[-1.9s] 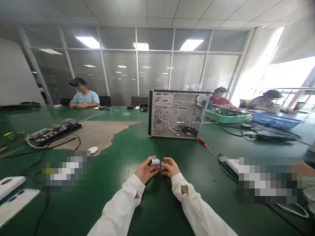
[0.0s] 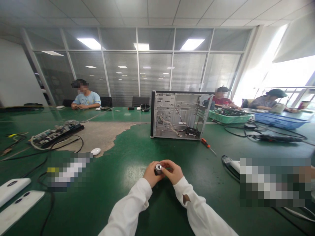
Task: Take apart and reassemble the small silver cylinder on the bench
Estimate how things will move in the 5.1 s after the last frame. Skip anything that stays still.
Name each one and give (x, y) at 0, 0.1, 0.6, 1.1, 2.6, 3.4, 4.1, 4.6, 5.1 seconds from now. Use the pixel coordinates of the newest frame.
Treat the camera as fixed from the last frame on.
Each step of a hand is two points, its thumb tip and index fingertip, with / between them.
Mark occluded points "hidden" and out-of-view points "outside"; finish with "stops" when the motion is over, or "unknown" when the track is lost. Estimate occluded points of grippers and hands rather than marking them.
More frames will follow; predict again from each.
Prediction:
small silver cylinder: (158, 169) (158, 169) (159, 171) (157, 167) (156, 169) (156, 169) (156, 165) (203, 196) hidden
left hand: (164, 176)/(163, 166) (164, 176)/(163, 167) (166, 180)/(165, 171) (162, 174)/(160, 159) (150, 186)/(150, 173) (148, 188)/(146, 177) (146, 161)/(148, 155) stops
right hand: (162, 168)/(161, 163) (162, 169)/(159, 165) (162, 169)/(159, 167) (168, 165)/(166, 165) (183, 188)/(179, 183) (172, 181)/(171, 171) (156, 170)/(153, 158) (195, 200)/(195, 182) unknown

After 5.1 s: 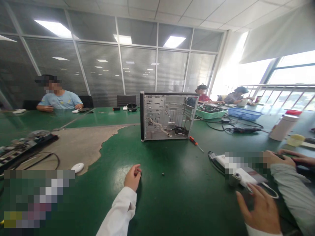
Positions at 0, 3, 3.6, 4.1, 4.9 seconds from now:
small silver cylinder: (234, 180) hidden (147, 171) stops
left hand: (139, 173)/(140, 166) (139, 174)/(141, 167) (148, 179)/(147, 167) (151, 178)/(146, 164) (152, 175)/(145, 164)

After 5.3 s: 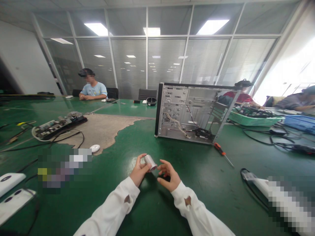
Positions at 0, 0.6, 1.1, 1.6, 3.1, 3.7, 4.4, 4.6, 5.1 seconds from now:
small silver cylinder: (151, 163) (155, 171) (157, 171) (163, 166) (165, 166) (163, 171) (163, 173) (160, 171) (155, 165)
left hand: (151, 164)/(147, 155) (153, 166)/(155, 163) (153, 163)/(158, 167) (157, 170)/(160, 169) (161, 179)/(160, 168) (162, 182)/(161, 165) (162, 183)/(158, 161) (158, 172)/(154, 161) (148, 161)/(155, 163)
right hand: (159, 180)/(161, 161) (160, 177)/(161, 162) (162, 172)/(160, 164) (168, 160)/(159, 165) (169, 161)/(163, 168) (167, 162)/(159, 172) unknown

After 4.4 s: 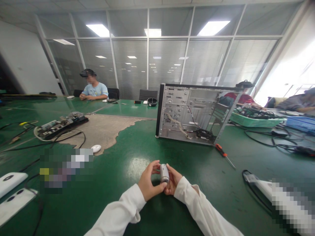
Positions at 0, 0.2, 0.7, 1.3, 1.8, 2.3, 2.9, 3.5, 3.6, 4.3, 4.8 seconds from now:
small silver cylinder: (164, 174) (161, 172) (157, 166) (160, 174) (160, 173) (158, 171) (154, 168) (153, 167) (153, 168) (156, 170) (168, 186)
left hand: (164, 184)/(159, 162) (159, 173)/(155, 162) (150, 162)/(156, 164) (160, 173)/(159, 167) (154, 182)/(158, 166) (160, 179)/(159, 167) (154, 174)/(154, 164) (149, 175)/(152, 162) (148, 175)/(152, 162) (149, 175)/(153, 165) (152, 180)/(159, 175)

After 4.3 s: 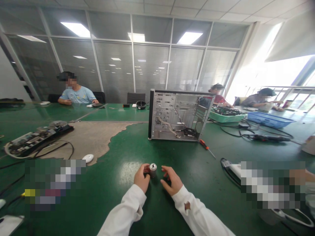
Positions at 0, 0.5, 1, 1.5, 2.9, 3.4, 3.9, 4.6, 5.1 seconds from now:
small silver cylinder: (270, 216) (270, 216) (270, 216) (270, 216) (270, 216) (270, 216) (270, 216) (191, 177) (151, 168)
small silver cylinder: (153, 170) (163, 185) (221, 207) (287, 231) stops
left hand: (147, 176)/(150, 166) (151, 180)/(157, 174) (151, 177)/(156, 173) (152, 176)/(156, 173) (151, 177)/(156, 173) (151, 177)/(155, 173) (151, 177)/(156, 174) (151, 177)/(155, 173) (151, 178)/(152, 166)
right hand: (164, 181)/(162, 167) (164, 188)/(166, 170) unknown

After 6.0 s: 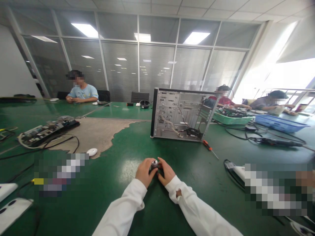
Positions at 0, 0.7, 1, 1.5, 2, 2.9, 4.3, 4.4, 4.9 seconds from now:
small silver cylinder: (155, 165) (153, 166) (150, 164) (149, 168) (151, 175) (155, 172) (157, 162) (156, 162) (155, 168)
left hand: (156, 169)/(156, 161) (152, 165)/(147, 160) (146, 160)/(144, 161) (148, 162)/(150, 163) (151, 165)/(153, 167) (153, 165)/(157, 175) (150, 165)/(149, 159) (151, 165)/(149, 160) (152, 165)/(150, 164)
right hand: (160, 175)/(158, 159) (159, 176)/(158, 160) (155, 178)/(155, 163) (154, 179)/(155, 163) (154, 184)/(152, 169) (155, 179)/(155, 166) (159, 169)/(164, 162) (159, 170)/(164, 162) (159, 174)/(158, 167)

